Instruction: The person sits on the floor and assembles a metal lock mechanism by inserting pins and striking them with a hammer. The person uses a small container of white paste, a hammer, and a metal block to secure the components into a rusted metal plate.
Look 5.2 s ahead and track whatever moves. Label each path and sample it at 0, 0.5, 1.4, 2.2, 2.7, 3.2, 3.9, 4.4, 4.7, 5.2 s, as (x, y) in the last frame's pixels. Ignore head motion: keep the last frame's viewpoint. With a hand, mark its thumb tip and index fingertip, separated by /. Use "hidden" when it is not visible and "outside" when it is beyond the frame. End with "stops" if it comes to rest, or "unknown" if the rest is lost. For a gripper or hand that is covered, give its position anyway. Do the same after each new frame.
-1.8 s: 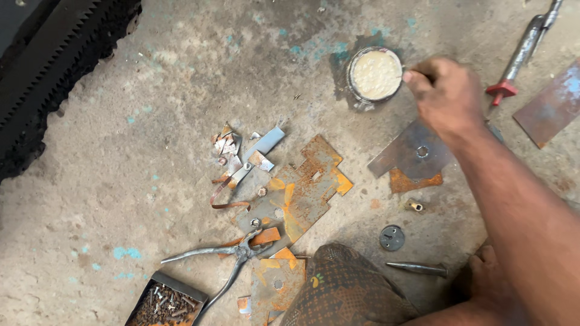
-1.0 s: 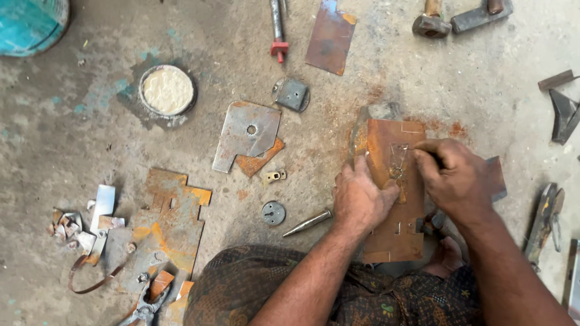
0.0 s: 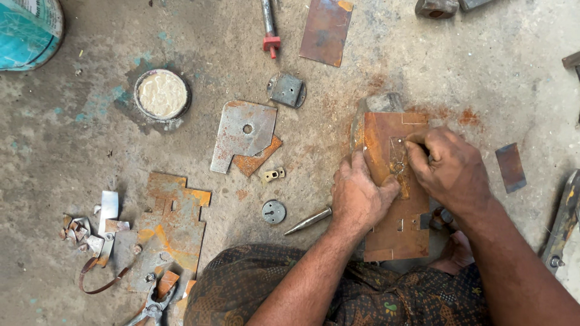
thin wire applicator: (405, 140) (410, 117) (228, 94) (431, 201) (418, 200) (416, 200) (427, 201) (435, 203) (423, 202) (438, 205)
left hand: (395, 184)/(356, 148) (407, 187)/(366, 150) (458, 186)/(413, 155) (411, 186)/(379, 155) (404, 186)/(373, 155) (406, 186)/(373, 157) (404, 188)/(377, 160) (401, 187)/(370, 158) (402, 188)/(371, 157) (400, 188)/(367, 154)
right hand: (409, 145)/(413, 143) (418, 118)/(421, 116) (228, 88)/(230, 84) (441, 208)/(443, 200) (421, 210)/(425, 202) (421, 210)/(426, 205) (436, 205)/(436, 201) (445, 210)/(449, 208) (429, 207)/(431, 206) (447, 209)/(448, 207)

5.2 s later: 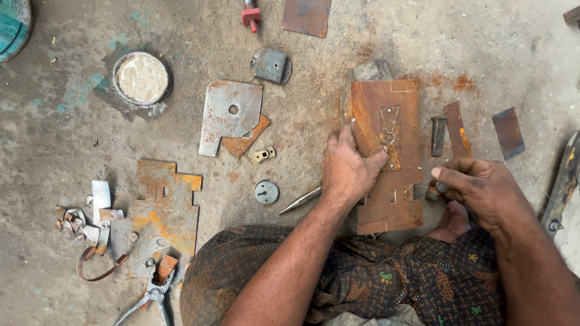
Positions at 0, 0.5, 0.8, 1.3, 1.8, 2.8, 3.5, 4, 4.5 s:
thin wire applicator: (426, 169) (424, 166) (372, 93) (191, 78) (442, 98) (414, 172) (416, 175) (408, 148) (209, 70)
left hand: (384, 153)/(350, 122) (387, 155)/(355, 123) (406, 147)/(368, 118) (429, 148)/(393, 127) (420, 159)/(379, 124) (386, 157)/(359, 128) (387, 156)/(357, 126) (399, 156)/(360, 122) (423, 159)/(388, 130)
right hand: (433, 172)/(436, 171) (437, 170)/(440, 171) (387, 102)/(395, 103) (195, 80)/(204, 74) (455, 102)/(458, 105) (428, 180)/(428, 175) (433, 183)/(436, 180) (416, 149)/(415, 145) (211, 77)/(217, 73)

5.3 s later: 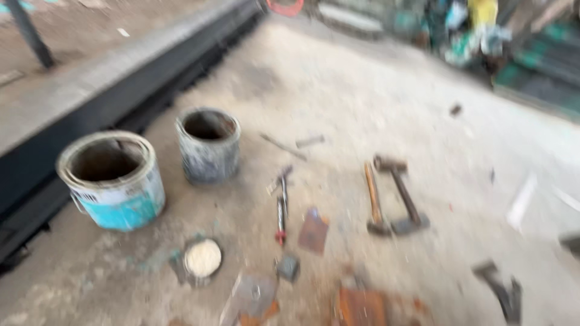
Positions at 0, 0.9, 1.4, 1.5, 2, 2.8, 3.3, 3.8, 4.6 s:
large rusty metal lock plate: (362, 310) (362, 310) (362, 310) (362, 310) (362, 310) (362, 310) (362, 310) outside (451, 304)
small rectangular rusty plate with centre hole: hidden outside outside outside (306, 287) outside outside stops
left hand: (366, 317)/(343, 298) outside/(335, 318) outside/(335, 316) outside/(335, 317) outside (372, 321)/outside (350, 306)/(335, 310) (278, 301)/(271, 296) outside
right hand: (384, 303)/(392, 301) outside/(376, 325) outside/(374, 324) outside/(375, 325) (320, 287)/(319, 281) outside (354, 278)/(365, 266) outside outside/(387, 317)

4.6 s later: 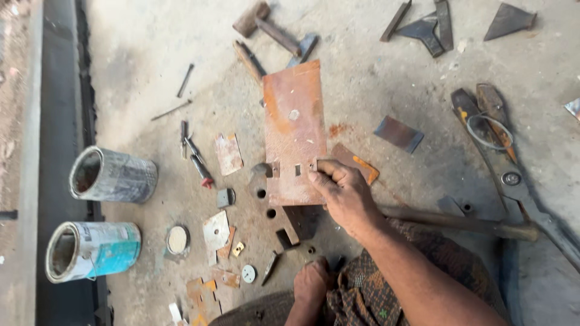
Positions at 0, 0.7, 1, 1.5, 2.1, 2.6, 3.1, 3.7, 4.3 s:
large rusty metal lock plate: (295, 136) (314, 138) (302, 146) (288, 158) (281, 223) (317, 232) (338, 196) (336, 215) (327, 219)
flat-topped steel punch: (338, 264) (338, 264) (317, 263) (281, 261) (235, 258) (251, 227) (262, 222) (272, 222) (291, 220)
left hand: (331, 268)/(325, 267) (287, 224)/(271, 211) (340, 258)/(337, 252) (347, 262)/(347, 263) (245, 257)/(242, 251) (255, 227)/(255, 223) (264, 223)/(265, 217) (274, 224)/(273, 219) (296, 223)/(290, 220)
right hand: (313, 175)/(308, 171) (350, 147)/(350, 140) (354, 147)/(352, 138) (340, 167)/(340, 155) (344, 200)/(345, 195) (384, 202)/(385, 198) (415, 161)/(414, 161) (410, 177)/(414, 173) (402, 181)/(404, 176)

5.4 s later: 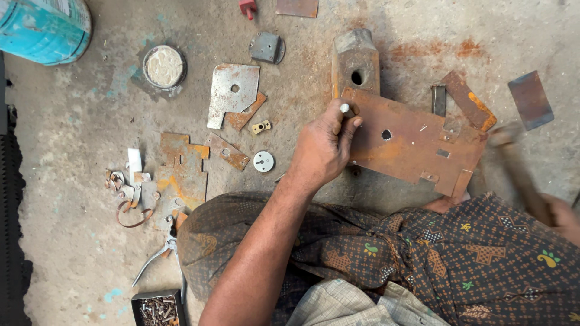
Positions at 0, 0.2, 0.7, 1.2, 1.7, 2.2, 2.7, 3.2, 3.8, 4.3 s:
flat-topped steel punch: (347, 111) (350, 110) (362, 110) (364, 104) (366, 99) (366, 101) (365, 104) (362, 101) stops
ball-peen hammer with wooden handle: (524, 181) outside (577, 153) (437, 149) (430, 157) (404, 164) (446, 166) (439, 151) (428, 156) (489, 136)
left hand: (359, 120)/(351, 115) (361, 121)/(354, 113) (367, 119)/(359, 112) (358, 111)/(364, 96) (361, 116)/(360, 101) (351, 119)/(355, 101) (364, 113)/(360, 106) (360, 112)/(358, 102) (358, 114)/(354, 104) (361, 114)/(353, 102)
right hand: (507, 217)/(518, 193) (527, 224)/(541, 197) (542, 224)/(571, 181) (455, 209)/(458, 143) (441, 220)/(462, 157) (436, 218)/(440, 166) (455, 235)/(480, 177) (445, 216)/(469, 156) (440, 200)/(466, 142) (445, 171)/(467, 160)

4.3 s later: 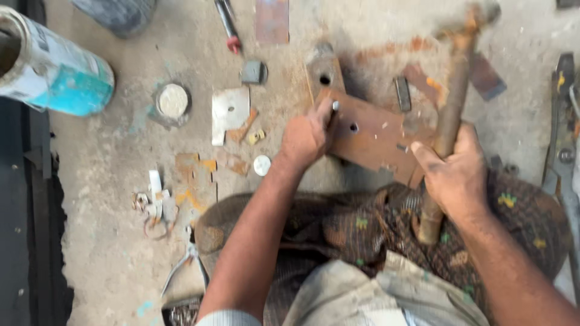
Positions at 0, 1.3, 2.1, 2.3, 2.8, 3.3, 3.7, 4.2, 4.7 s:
large rusty metal lock plate: (373, 136) (359, 128) (335, 131) (334, 131) (332, 130) (329, 124) stops
flat-topped steel punch: (334, 109) (303, 114) (332, 117) (333, 118) (335, 119) (344, 116) (342, 109) (337, 102) (333, 102)
ball-peen hammer with wooden handle: (450, 118) (450, 129) (421, 131) (420, 130) (419, 129) (468, 123) (402, 156) (444, 161) (406, 123)
left hand: (338, 118)/(330, 109) (315, 115)/(311, 115) (342, 123)/(332, 120) (343, 125)/(334, 122) (343, 127)/(334, 122) (346, 124)/(338, 119) (342, 119)/(339, 102) (340, 113)/(335, 105) (337, 111)/(331, 107)
right hand: (419, 153)/(437, 142) (420, 136)/(437, 113) (396, 138)/(410, 122) (395, 138)/(409, 122) (395, 138)/(409, 122) (446, 159)/(458, 136) (411, 198)/(413, 133) (437, 206)/(471, 147) (382, 134)/(402, 126)

